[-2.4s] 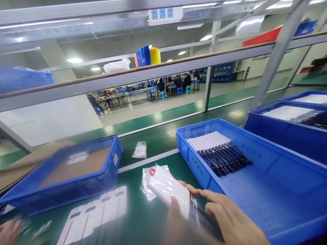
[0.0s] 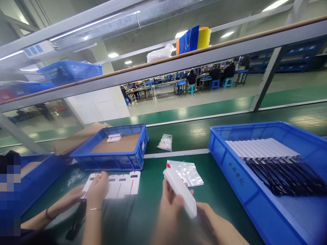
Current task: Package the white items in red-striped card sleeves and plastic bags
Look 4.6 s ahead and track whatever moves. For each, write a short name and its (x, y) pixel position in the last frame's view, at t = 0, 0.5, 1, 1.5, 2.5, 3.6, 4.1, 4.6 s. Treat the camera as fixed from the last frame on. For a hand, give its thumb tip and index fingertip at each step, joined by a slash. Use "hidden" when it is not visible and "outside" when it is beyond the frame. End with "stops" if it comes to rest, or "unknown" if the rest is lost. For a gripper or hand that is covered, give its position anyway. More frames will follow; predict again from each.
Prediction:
white red-striped devices with black cords: (180, 191) (190, 184) (200, 177) (209, 171) (213, 179) (207, 180) (205, 184) (208, 179)
clear plastic bag: hidden (181, 176) (182, 180) (189, 209) (194, 203) (200, 200) (212, 225) (214, 229)
left hand: (142, 175)/(149, 168) (184, 170)/(181, 167) (184, 167)/(181, 172) (190, 200)/(184, 204) (197, 200)/(193, 198) (222, 232)/(230, 239) (215, 223)/(219, 222) (175, 205)/(174, 211)

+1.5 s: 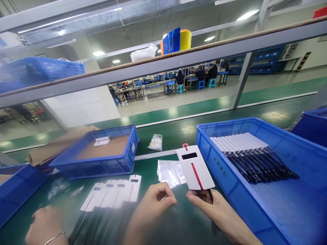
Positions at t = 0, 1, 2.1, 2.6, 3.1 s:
white red-striped devices with black cords: (195, 168) (199, 175) (194, 176) (191, 181) (194, 176)
clear plastic bag: (177, 208) (182, 201) (188, 198) (197, 221) (199, 224)
left hand: (178, 199)/(172, 203) (184, 198)/(180, 196) (207, 226)/(215, 232) (201, 219)/(204, 217) (163, 207)/(162, 212)
right hand: (188, 192)/(187, 193) (186, 203)/(194, 212) (190, 205)/(195, 207) (197, 221)/(200, 217) (197, 217)/(201, 213)

